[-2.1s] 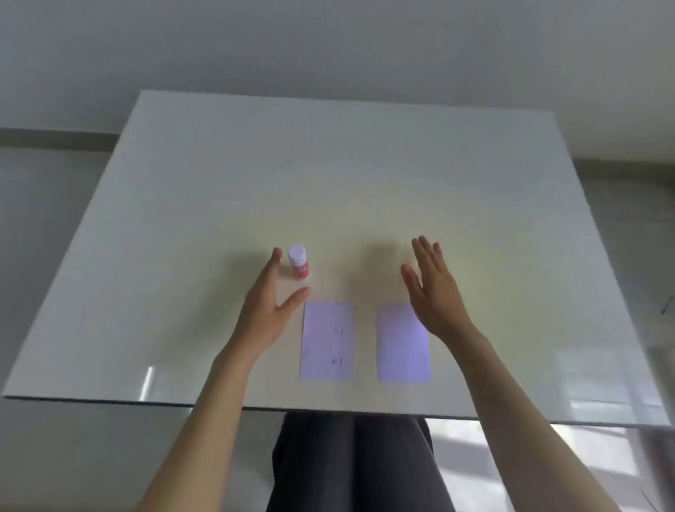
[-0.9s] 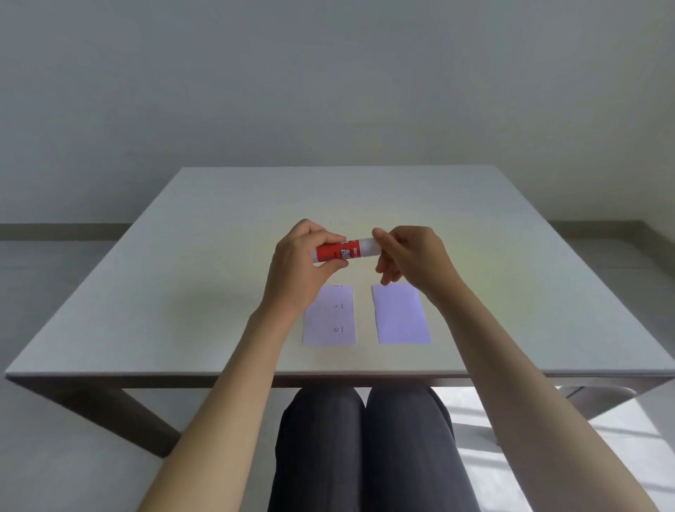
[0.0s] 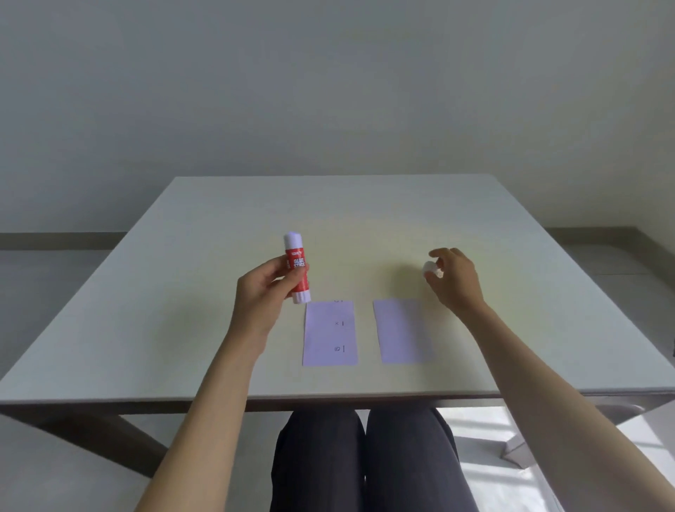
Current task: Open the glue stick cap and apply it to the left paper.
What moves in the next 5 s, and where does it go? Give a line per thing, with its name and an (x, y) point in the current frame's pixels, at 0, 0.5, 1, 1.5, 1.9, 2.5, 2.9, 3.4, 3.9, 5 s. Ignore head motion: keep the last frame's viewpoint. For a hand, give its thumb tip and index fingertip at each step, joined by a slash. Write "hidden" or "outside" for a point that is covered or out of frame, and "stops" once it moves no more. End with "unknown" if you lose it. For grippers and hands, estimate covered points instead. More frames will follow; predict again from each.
red glue stick: (297, 268) (327, 256) (336, 267) (343, 280) (348, 289) (348, 302) (339, 321) (359, 301) (341, 330) (366, 314)
left hand: (302, 267)/(305, 259) (333, 248)/(324, 252) (340, 264)/(345, 260) (344, 281)/(350, 269) (349, 296)/(359, 269) (321, 348)/(305, 272) unknown
right hand: (432, 267)/(432, 255) (345, 284)/(352, 265) (358, 276)/(339, 309) (359, 287)/(357, 321) (367, 279)/(341, 294) (347, 301)/(345, 298) (333, 318)/(328, 320) (351, 298)/(354, 301) (333, 331)/(328, 327) (362, 312)/(358, 310)

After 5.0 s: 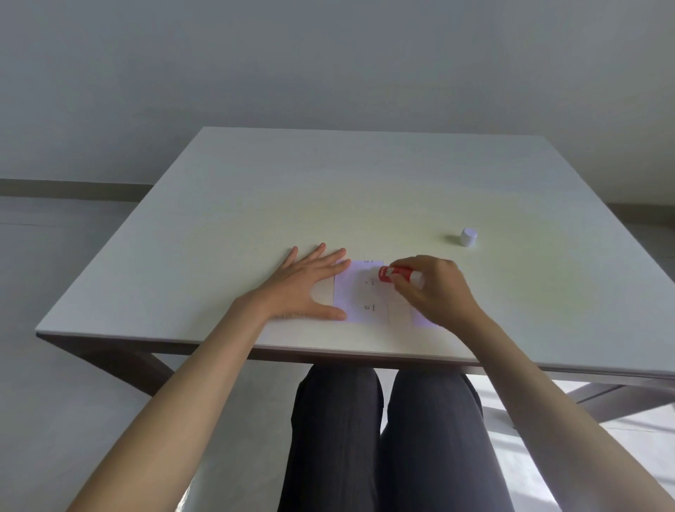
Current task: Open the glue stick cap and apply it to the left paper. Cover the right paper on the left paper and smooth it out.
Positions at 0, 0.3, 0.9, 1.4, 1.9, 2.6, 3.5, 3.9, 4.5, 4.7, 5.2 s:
red glue stick: (398, 276) (405, 293) (364, 288) (395, 275) (395, 226) (312, 207) (314, 215) stops
lavender paper with small marks: (360, 291) (360, 291) (360, 291) (360, 291) (360, 291) (360, 291) (357, 284) (421, 261) (455, 269) (440, 284) (441, 287)
left hand: (346, 315)/(350, 258) (346, 314)/(350, 257) (348, 316)/(348, 254) (346, 314)/(347, 254) (350, 270)/(343, 213) (314, 199)/(312, 210) (301, 215)/(302, 211) (359, 260)/(354, 256) (414, 269)/(408, 252) (403, 283)/(393, 256) (408, 287)/(391, 253)
right hand: (395, 273)/(390, 270) (399, 294)/(390, 289) (359, 287)/(353, 286) (391, 273)/(385, 273) (411, 239)/(395, 231) (369, 296)/(366, 285) (391, 305)/(387, 310) (452, 281)/(455, 286) (481, 297)/(481, 298) (470, 297)/(469, 307) (469, 304)/(470, 310)

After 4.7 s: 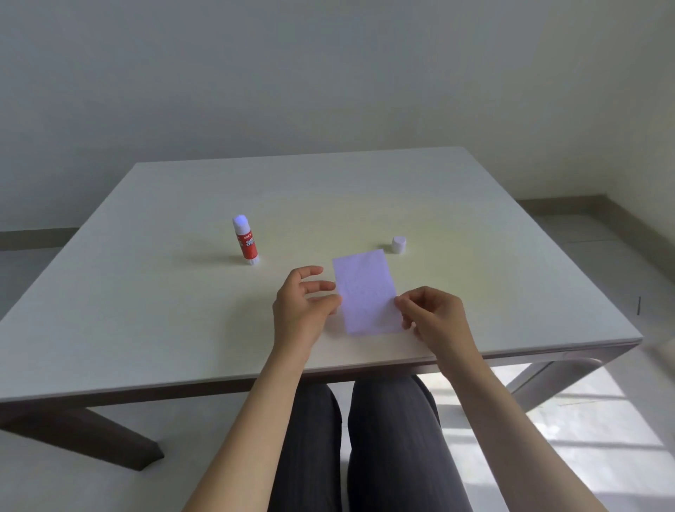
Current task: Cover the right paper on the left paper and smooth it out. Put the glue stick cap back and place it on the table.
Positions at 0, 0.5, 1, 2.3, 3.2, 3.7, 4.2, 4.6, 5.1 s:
lavender paper with small marks: (367, 292) (372, 294) (373, 296) (325, 302) stops
left hand: (337, 297)/(323, 271) (344, 299)/(325, 268) (345, 301)/(330, 273) (319, 319)/(313, 277) (321, 322)/(315, 276) (319, 322)/(315, 275) (319, 323)/(315, 276) (312, 305)/(303, 259) (258, 238)/(257, 252)
right hand: (399, 301)/(399, 310) (401, 308)/(403, 313) (401, 311)/(403, 317) (351, 307)/(358, 283) (305, 340)/(313, 292) (328, 325)/(328, 280) (309, 333)/(317, 283) (326, 313)/(334, 268) (361, 291)/(370, 300)

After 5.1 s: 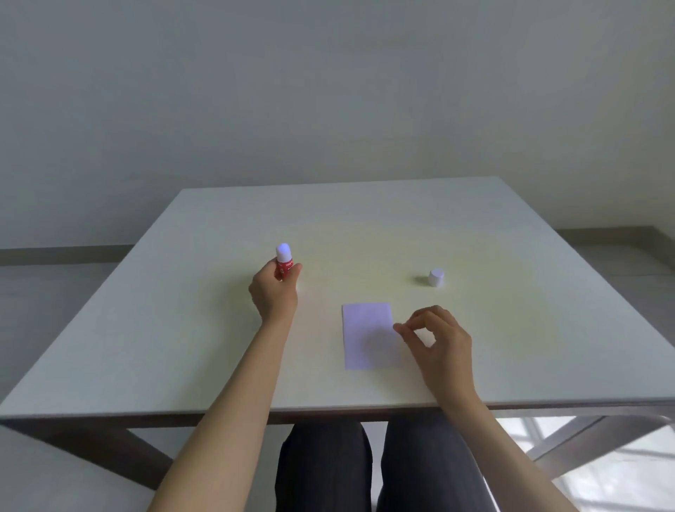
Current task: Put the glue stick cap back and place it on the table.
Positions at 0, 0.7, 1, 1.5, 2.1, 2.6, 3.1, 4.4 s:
red glue stick: (286, 268) (363, 289) (367, 287) (373, 284) (371, 287) (366, 286) (360, 288) (339, 296)
white glue stick cap: (436, 277) (436, 277) (436, 277) (436, 277) (436, 277) (436, 277) (436, 277) (364, 289)
left hand: (295, 266)/(295, 280) (375, 286)/(379, 275) (373, 283)/(380, 276) (383, 281)/(381, 275) (388, 284)/(384, 282) (380, 278)/(375, 281) (372, 278)/(372, 284) (351, 302)/(351, 286)
right hand: (399, 325)/(409, 336) (376, 319)/(374, 330) (388, 303)/(356, 321) (389, 301)/(397, 304) (387, 300)/(381, 306) (369, 318)/(384, 310) (368, 321)/(379, 322) (362, 288)/(365, 287)

